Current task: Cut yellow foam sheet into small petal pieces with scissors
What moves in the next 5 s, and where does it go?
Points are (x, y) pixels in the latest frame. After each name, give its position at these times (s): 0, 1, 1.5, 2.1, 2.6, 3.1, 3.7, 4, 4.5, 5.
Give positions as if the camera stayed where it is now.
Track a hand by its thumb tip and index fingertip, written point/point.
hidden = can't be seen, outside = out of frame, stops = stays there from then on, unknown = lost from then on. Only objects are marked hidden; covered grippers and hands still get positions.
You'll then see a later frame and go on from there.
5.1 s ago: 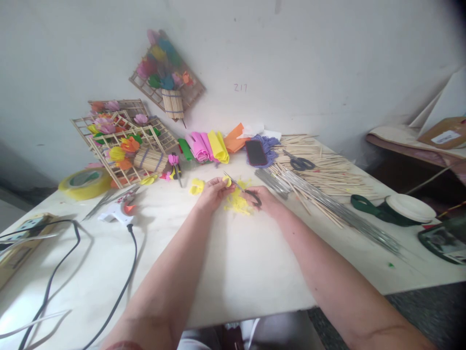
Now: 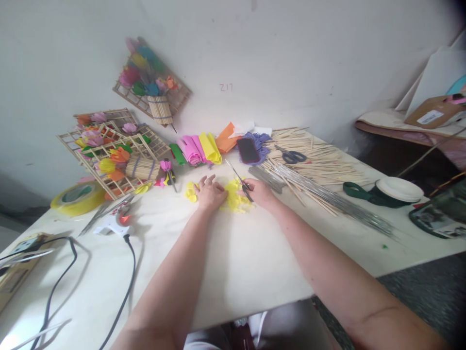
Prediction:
black-handled scissors: hidden (245, 181) (249, 174) (247, 177) (245, 181) (241, 186) stops
small yellow foam piece: (233, 187) (233, 183) (230, 188) (236, 186) (224, 180) stops
left hand: (225, 193)/(225, 192) (225, 187)/(227, 183) (233, 189)/(235, 179) (237, 188)/(235, 185) (225, 179)/(223, 181) (220, 180)/(217, 180) stops

